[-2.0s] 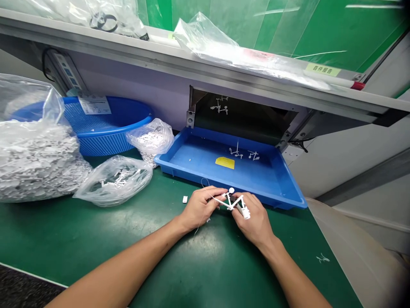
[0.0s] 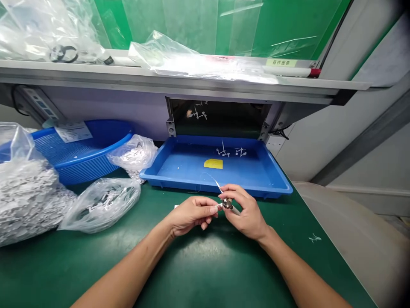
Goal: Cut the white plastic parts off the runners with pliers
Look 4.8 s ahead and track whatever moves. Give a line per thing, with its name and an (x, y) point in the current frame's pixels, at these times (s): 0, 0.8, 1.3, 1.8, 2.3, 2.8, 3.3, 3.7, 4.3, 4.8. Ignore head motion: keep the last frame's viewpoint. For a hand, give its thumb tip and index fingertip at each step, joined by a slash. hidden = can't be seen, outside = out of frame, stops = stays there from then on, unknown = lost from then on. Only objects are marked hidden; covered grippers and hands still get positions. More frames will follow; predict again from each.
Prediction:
small cutting pliers: (228, 204) (225, 204) (225, 205) (215, 219) (207, 210) (214, 215) (220, 210) (221, 205) stops
white plastic runner: (222, 197) (208, 188) (204, 189) (203, 203) (211, 198) (212, 199) (209, 188) (214, 191) (214, 191) (209, 189)
small white square plastic part: hidden (206, 178) (201, 180) (203, 191) (206, 202) (208, 213) (203, 198) (208, 203) stops
left hand: (219, 209)/(220, 211) (213, 206)/(214, 201) (214, 205)/(214, 203) (150, 162)/(149, 153) (162, 166)/(165, 169) (203, 216)/(212, 214) (202, 200)/(207, 195) (206, 205)/(212, 199) (208, 205)/(214, 201) (207, 206)/(213, 202)
right hand: (228, 208)/(221, 198) (230, 208)/(224, 202) (230, 209)/(224, 206) (223, 220)/(209, 204) (216, 215)/(211, 211) (220, 211)/(214, 210) (224, 212)/(219, 208) (226, 211)/(219, 201) (226, 209)/(220, 201) (226, 210)/(220, 204)

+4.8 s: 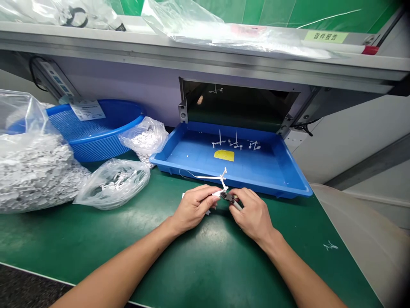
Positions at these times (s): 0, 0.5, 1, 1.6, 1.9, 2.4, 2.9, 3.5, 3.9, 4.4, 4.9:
small cutting pliers: (231, 199) (232, 199) (235, 199) (246, 221) (262, 219) (290, 215) (249, 198) (250, 197) (265, 204) (240, 221) (251, 207)
white plastic runner: (220, 180) (220, 180) (215, 195) (249, 208) hidden hidden hidden hidden hidden hidden hidden
white plastic runner: (220, 142) (220, 142) (220, 142) (220, 142) (220, 142) (230, 134) (243, 206) (238, 225) (238, 225) (238, 225) (232, 224)
small white square plastic part: (217, 194) (217, 195) (187, 189) (189, 185) stops
small white square plastic part: hidden hidden hidden hidden hidden hidden (255, 220) (226, 208) stops
left hand: (217, 198)/(224, 194) (218, 197)/(224, 195) (189, 193)/(193, 193) (203, 208)/(205, 207) (209, 147)/(209, 147) (225, 141)/(224, 143) (237, 195)/(243, 190) (238, 194)/(240, 191) (227, 186)/(226, 185) (126, 176)/(125, 171) (222, 209)/(234, 213)
right hand: (235, 203)/(230, 197) (236, 204)/(230, 200) (233, 202)/(226, 190) (258, 223)/(251, 219) unknown

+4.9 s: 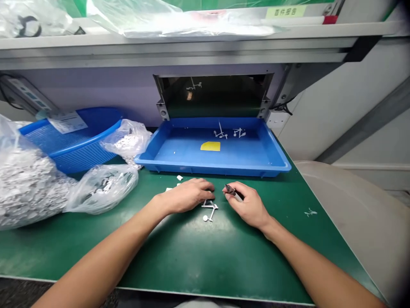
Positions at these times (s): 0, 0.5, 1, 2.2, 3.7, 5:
small cutting pliers: (232, 192) (236, 187) (229, 196) (219, 203) (241, 182) (235, 193)
white plastic runner: (210, 208) (212, 171) (218, 180) (210, 195) (229, 191) (214, 176)
small white square plastic part: (215, 195) (216, 194) (217, 192) hidden (159, 184) (159, 184)
left hand: (206, 197)/(218, 199) (212, 188)/(213, 183) (216, 195)/(220, 189) (171, 201)/(173, 190) (228, 196)/(227, 190) (221, 191)/(223, 189)
right hand: (230, 195)/(225, 193) (234, 193)/(230, 182) (232, 200)/(226, 192) (224, 206)/(218, 199) (230, 191)/(230, 191) (237, 198)/(232, 195)

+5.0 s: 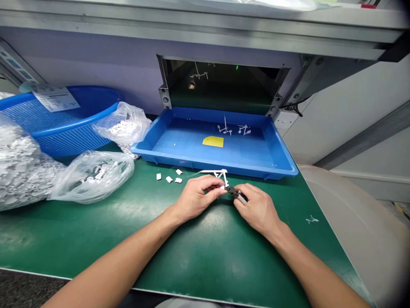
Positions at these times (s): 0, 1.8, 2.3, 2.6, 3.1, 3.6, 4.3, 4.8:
small cutting pliers: (237, 193) hidden hidden (234, 182) (220, 188) (230, 208) (228, 189) (234, 181)
white plastic runner: (199, 75) hidden (214, 81) (215, 153) (207, 165) (213, 176) (213, 176) (209, 180)

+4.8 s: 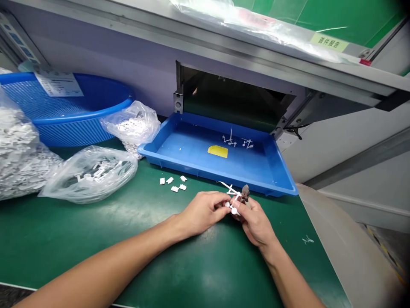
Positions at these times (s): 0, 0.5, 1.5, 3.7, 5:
small cutting pliers: (245, 195) (237, 205) (236, 214) hidden (234, 231)
white plastic runner: (233, 195) (224, 185) (218, 198) (199, 211) (196, 241)
left hand: (230, 207)/(235, 209) (225, 202)/(226, 199) (215, 198)/(219, 196) (204, 205)/(208, 197) (189, 186)/(192, 183)
right hand: (236, 201)/(233, 203) (237, 209)/(232, 201) (237, 218)/(231, 214) unknown

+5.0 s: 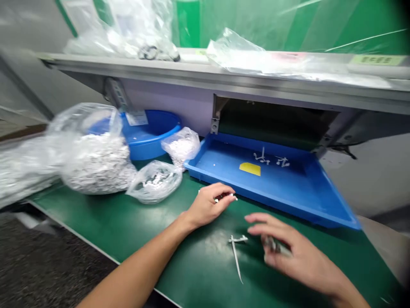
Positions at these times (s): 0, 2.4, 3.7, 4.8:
small cutting pliers: (274, 246) (323, 202) (265, 217) (278, 212)
white plastic runner: (261, 158) (265, 186) (257, 196) (257, 218)
left hand: (229, 195)/(230, 193) (254, 207)/(249, 204) (256, 215)/(260, 210) (235, 209)/(231, 203)
right hand: (264, 248)/(250, 232) (305, 197)/(297, 198) (267, 221)/(262, 213) (274, 216)/(266, 202)

